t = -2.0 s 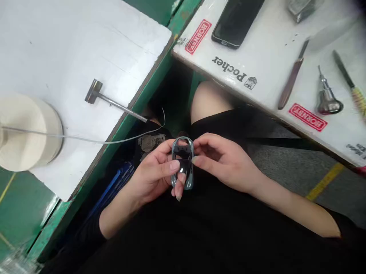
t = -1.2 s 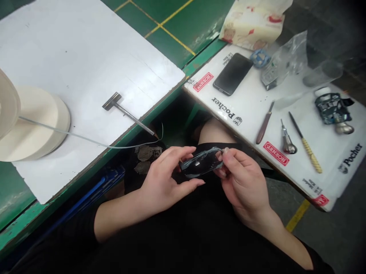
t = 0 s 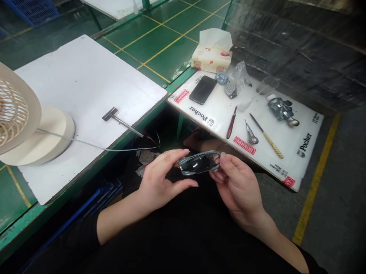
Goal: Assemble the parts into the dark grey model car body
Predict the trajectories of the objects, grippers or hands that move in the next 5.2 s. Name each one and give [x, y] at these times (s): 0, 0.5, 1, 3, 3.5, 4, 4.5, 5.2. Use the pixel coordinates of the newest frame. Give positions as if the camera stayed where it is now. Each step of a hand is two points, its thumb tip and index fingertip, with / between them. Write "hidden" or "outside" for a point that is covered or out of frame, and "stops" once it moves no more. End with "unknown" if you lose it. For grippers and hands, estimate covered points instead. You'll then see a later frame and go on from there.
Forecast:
dark grey model car body with black roof: [200, 163] [196, 172] [183, 176] outside hidden hidden hidden hidden
dark grey model car body with opening doors: [280, 109] [280, 109] [280, 109] [280, 109] [280, 109] [278, 107] [275, 109] [191, 92]
left hand: [199, 185]/[189, 152] [195, 196]/[184, 159] [183, 183]/[177, 163] unknown
right hand: [219, 153]/[216, 166] [218, 167]/[214, 172] [200, 168]/[198, 175] outside unknown

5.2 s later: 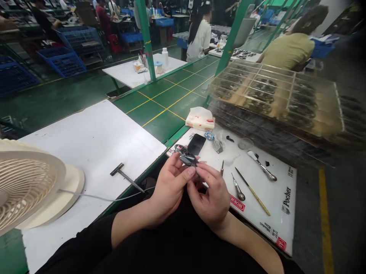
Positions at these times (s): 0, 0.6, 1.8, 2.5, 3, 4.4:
dark grey model car body with opening doors: [186, 158] [195, 195] [191, 190] [193, 188] [193, 193] [192, 185]
left hand: [197, 166]/[189, 154] [187, 207]/[190, 199] [190, 184]/[190, 187] [193, 195]/[192, 183] [193, 192]/[192, 190] [189, 188]/[188, 181]
right hand: [191, 178]/[195, 168] [202, 193]/[193, 179] [200, 180]/[195, 175] [199, 173]/[195, 172] [200, 179]/[196, 176] [198, 176]/[195, 173]

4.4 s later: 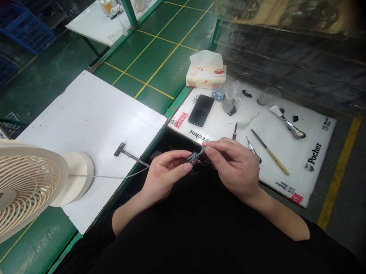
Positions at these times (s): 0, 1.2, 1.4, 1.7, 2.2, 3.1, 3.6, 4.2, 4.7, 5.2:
dark grey model car body with opening doors: [198, 158] [199, 167] [189, 154] [189, 153] [192, 166] [196, 169] [197, 175] [188, 195] [188, 196] [198, 190]
left hand: [194, 164]/[192, 154] [201, 184]/[200, 154] [197, 168]/[186, 141] [193, 165]/[188, 141] [190, 169]/[194, 154] [202, 210]/[193, 161] [199, 184]/[196, 178] [193, 207]/[184, 202] [195, 207]/[186, 203] [192, 198]/[205, 180]
right hand: [205, 148]/[199, 145] [202, 154]/[194, 148] [190, 162]/[190, 145] [192, 157]/[190, 149] [197, 147]/[190, 141] [195, 147]/[193, 147] [201, 159]/[196, 155] [183, 187]/[175, 185] [185, 186]/[180, 185] [198, 169]/[190, 163]

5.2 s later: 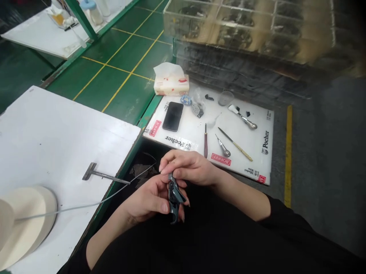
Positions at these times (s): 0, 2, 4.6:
dark grey model car body with opening doors: [174, 198] [169, 176] [157, 183]
left hand: [169, 208]/[182, 185] [167, 183]/[168, 170] [157, 193]/[160, 182]

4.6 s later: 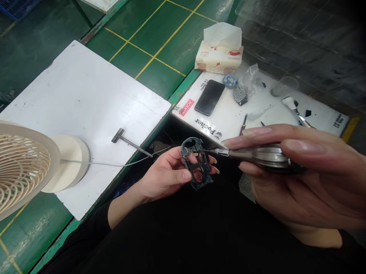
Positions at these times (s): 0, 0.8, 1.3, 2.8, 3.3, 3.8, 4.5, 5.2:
dark grey model car body with opening doors: [196, 162] [198, 158] [191, 147] [211, 159] [209, 153] [206, 156] [203, 150] [199, 148]
screwdriver with bulbous metal handle: hidden [252, 149] [289, 137] [263, 140] stops
left hand: [196, 173]/[198, 163] [200, 168]/[198, 158] [193, 153]/[189, 145] [208, 171]/[205, 152] [207, 169]/[199, 141] [206, 172]/[195, 143] [201, 161]/[195, 146] [194, 163]/[191, 144]

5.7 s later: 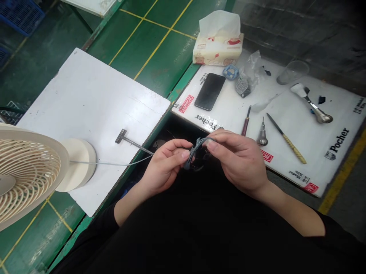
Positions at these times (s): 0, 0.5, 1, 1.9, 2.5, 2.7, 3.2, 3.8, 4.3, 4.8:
dark grey model car body with opening doors: [196, 153] [198, 151] [198, 151] [200, 147] [199, 150] [202, 147] [203, 147] [202, 153] [201, 151] [204, 150]
left hand: [192, 150]/[190, 145] [193, 151]/[192, 145] [194, 153]/[191, 146] [195, 163]/[193, 142] [192, 145]/[192, 142] [194, 146]/[192, 140] [203, 167]/[195, 138] [204, 165]/[203, 146] [200, 159]/[198, 143] [197, 148]/[194, 134]
right hand: [204, 143]/[202, 148] [208, 137]/[207, 141] [205, 137]/[203, 138] [210, 135]/[206, 142] [210, 137]/[206, 143] [212, 132]/[208, 137] [223, 134]/[219, 130] [225, 147]/[225, 142] [222, 149]/[222, 144] [220, 146]/[218, 142]

